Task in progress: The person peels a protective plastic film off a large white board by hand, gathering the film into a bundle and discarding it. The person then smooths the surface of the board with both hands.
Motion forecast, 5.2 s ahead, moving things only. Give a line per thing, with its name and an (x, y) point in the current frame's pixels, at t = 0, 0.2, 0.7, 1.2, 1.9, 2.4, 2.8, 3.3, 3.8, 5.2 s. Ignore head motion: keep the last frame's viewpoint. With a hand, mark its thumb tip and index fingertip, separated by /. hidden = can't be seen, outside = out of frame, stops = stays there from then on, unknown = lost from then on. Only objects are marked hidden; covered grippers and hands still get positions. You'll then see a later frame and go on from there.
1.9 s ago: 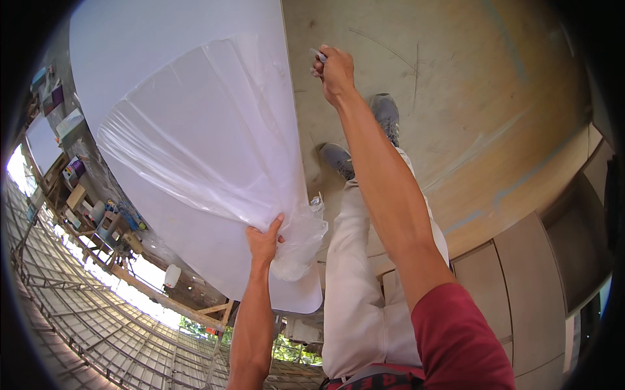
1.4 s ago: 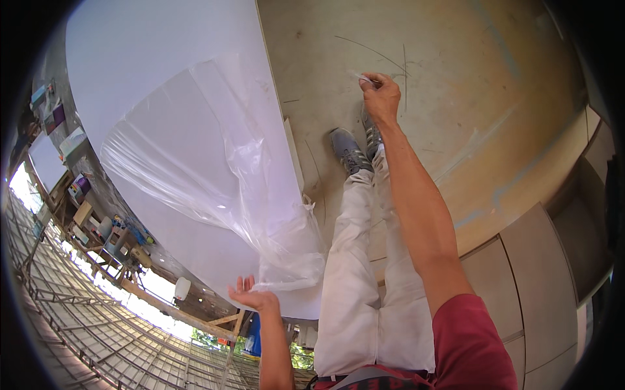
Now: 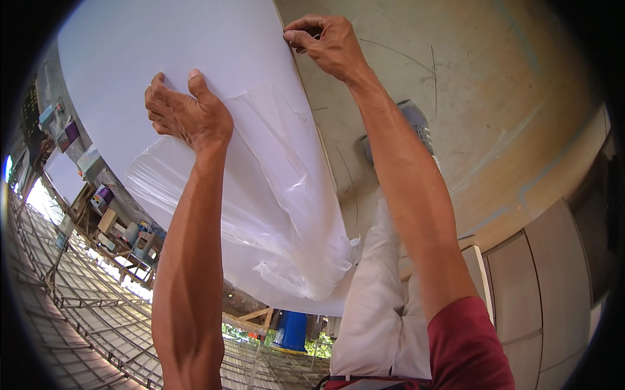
large clear plastic film: (262, 195) (262, 195) (262, 195) (262, 195) (262, 195) (263, 198) (267, 200) (273, 205) (272, 207) (274, 215)
right hand: (287, 35)/(286, 34) (286, 35)/(289, 35) (304, 46)/(308, 50) (289, 42)/(287, 36) (302, 50)/(308, 51) (345, 49)/(334, 53) (348, 61)/(343, 68) (329, 126)/(323, 110) (323, 115)/(323, 115) (312, 120)/(314, 118)

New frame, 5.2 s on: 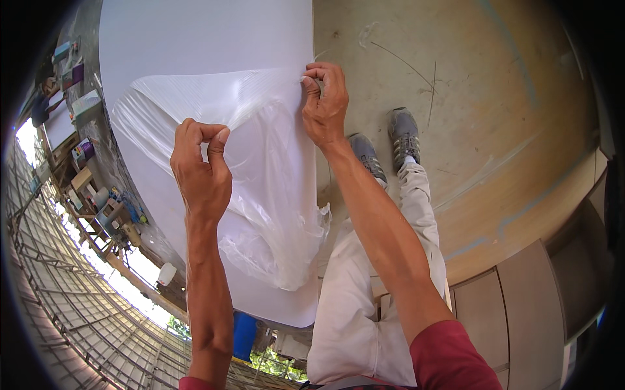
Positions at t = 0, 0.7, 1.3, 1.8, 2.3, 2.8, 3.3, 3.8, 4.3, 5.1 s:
large clear plastic film: (244, 156) (242, 169) (223, 174) (176, 177) (167, 158) (166, 175) (182, 222) (193, 193) (199, 179) (238, 179)
left hand: (223, 128)/(218, 138) (223, 192)/(221, 197) (237, 215)/(233, 215) (190, 183)/(186, 193) (166, 142)/(195, 145) (188, 160)/(212, 165) (208, 205)/(235, 207) (217, 215)/(243, 220) (228, 232)/(250, 240) (230, 239)/(249, 242)
right hand: (307, 77)/(309, 75) (307, 135)/(309, 131) (285, 188)/(259, 141) (240, 172)/(209, 155) (237, 176)/(218, 165) (245, 174)/(223, 167) (254, 213)/(236, 202) (258, 219)/(242, 203) (260, 239)/(246, 213) (281, 204)/(272, 188)

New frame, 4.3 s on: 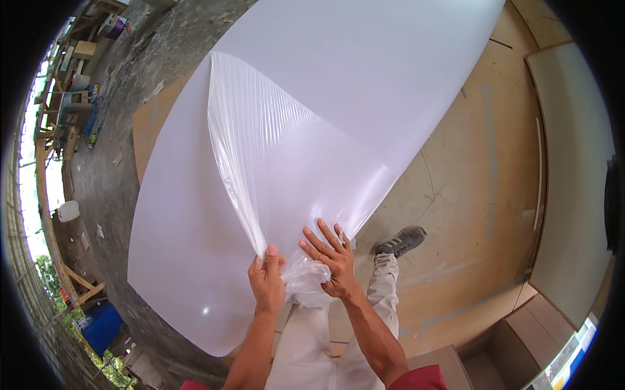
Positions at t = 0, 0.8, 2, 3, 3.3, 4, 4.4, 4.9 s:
large clear plastic film: (288, 180) (279, 199) (279, 201) (293, 184) (299, 186) (297, 185) (295, 186) (293, 190)
left hand: (270, 246)/(281, 265) (245, 251)/(256, 264) (201, 260)/(205, 252) (377, 168)/(372, 168) (376, 169)/(375, 167) (379, 177)/(383, 172) (377, 177)/(381, 173) (371, 190)/(374, 188)
right hand: (313, 271)/(300, 240) (341, 251)/(338, 235) (371, 172)/(362, 177) (375, 181)/(369, 180) (382, 159)/(377, 165) (380, 160)/(376, 165) (384, 150)/(381, 156) (388, 176)/(384, 176)

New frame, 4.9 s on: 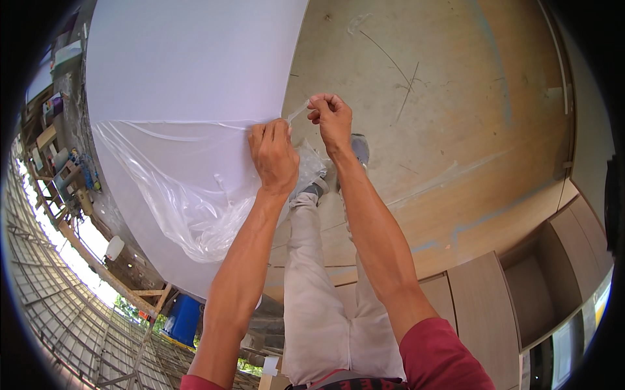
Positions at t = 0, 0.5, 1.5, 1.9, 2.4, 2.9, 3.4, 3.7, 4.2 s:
left hand: (289, 131)/(289, 128) (287, 147)/(287, 145) (284, 169)/(282, 170) (282, 172)/(279, 174) (279, 180)/(277, 182) (278, 193)/(275, 195) (278, 203)/(276, 204) (277, 213)/(275, 212) (269, 243)/(268, 242)
right hand: (315, 98)/(312, 99) (297, 113)/(290, 124) (283, 123)/(284, 123) (281, 124)/(282, 127) (283, 133)/(279, 145) (279, 155)/(276, 157) (270, 143)/(271, 163) (261, 150)/(271, 166) (245, 184)/(257, 193)

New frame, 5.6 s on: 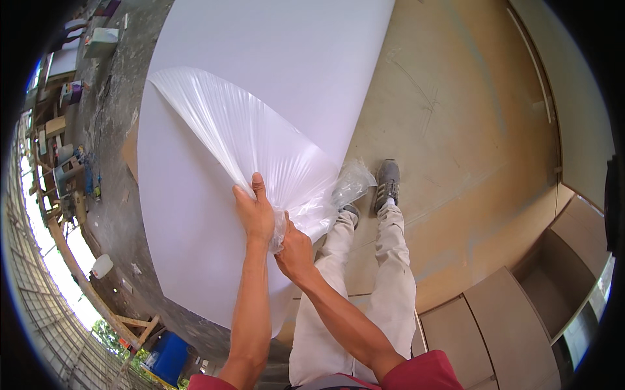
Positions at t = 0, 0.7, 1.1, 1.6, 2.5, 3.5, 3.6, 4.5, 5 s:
large clear plastic film: (264, 156) (249, 172) (249, 188) (268, 205) (262, 226) (253, 233) (254, 233) (264, 242) (256, 250)
left hand: (259, 173)/(253, 193) (243, 216)/(252, 231) (246, 237)/(255, 247) (245, 243)/(254, 250) (244, 259)/(252, 265) (253, 290)/(259, 288) (254, 290)/(258, 287) (266, 289)/(270, 296) (254, 303)/(255, 306)
right hand: (275, 239)/(287, 212) (277, 264)/(289, 233) (280, 276)/(291, 247) (287, 279)/(292, 252) (275, 296)/(287, 268) (278, 311)/(288, 290) (279, 313)/(289, 292) (316, 220)/(301, 227) (306, 249)/(293, 256)

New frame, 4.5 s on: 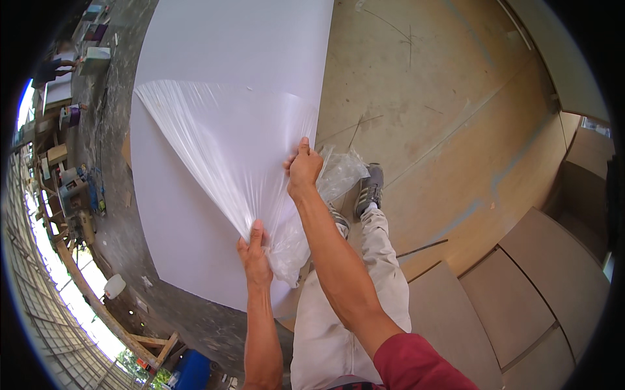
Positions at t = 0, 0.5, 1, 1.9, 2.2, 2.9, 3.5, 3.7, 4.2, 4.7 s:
large clear plastic film: (249, 161) (240, 171) (237, 189) (235, 199) (234, 200) (235, 199) (238, 206) (237, 211) (233, 217) (233, 223)
left hand: (256, 222)/(262, 233) (242, 246)/(246, 252) (231, 264)/(239, 276) (224, 262)/(235, 274) (229, 262)/(233, 280) (228, 272)/(235, 273) (233, 283)/(241, 291) (236, 292)/(243, 306) (240, 316)/(248, 328) (254, 338)/(262, 348)
right hand: (306, 135)/(292, 148) (299, 163)/(286, 181) (326, 163)/(320, 169) (315, 125)/(315, 133) (319, 127)/(316, 135) (317, 137)/(318, 135) (318, 149)/(322, 149) (317, 158)/(320, 156) (318, 173)/(322, 171) (319, 187)/(323, 185)

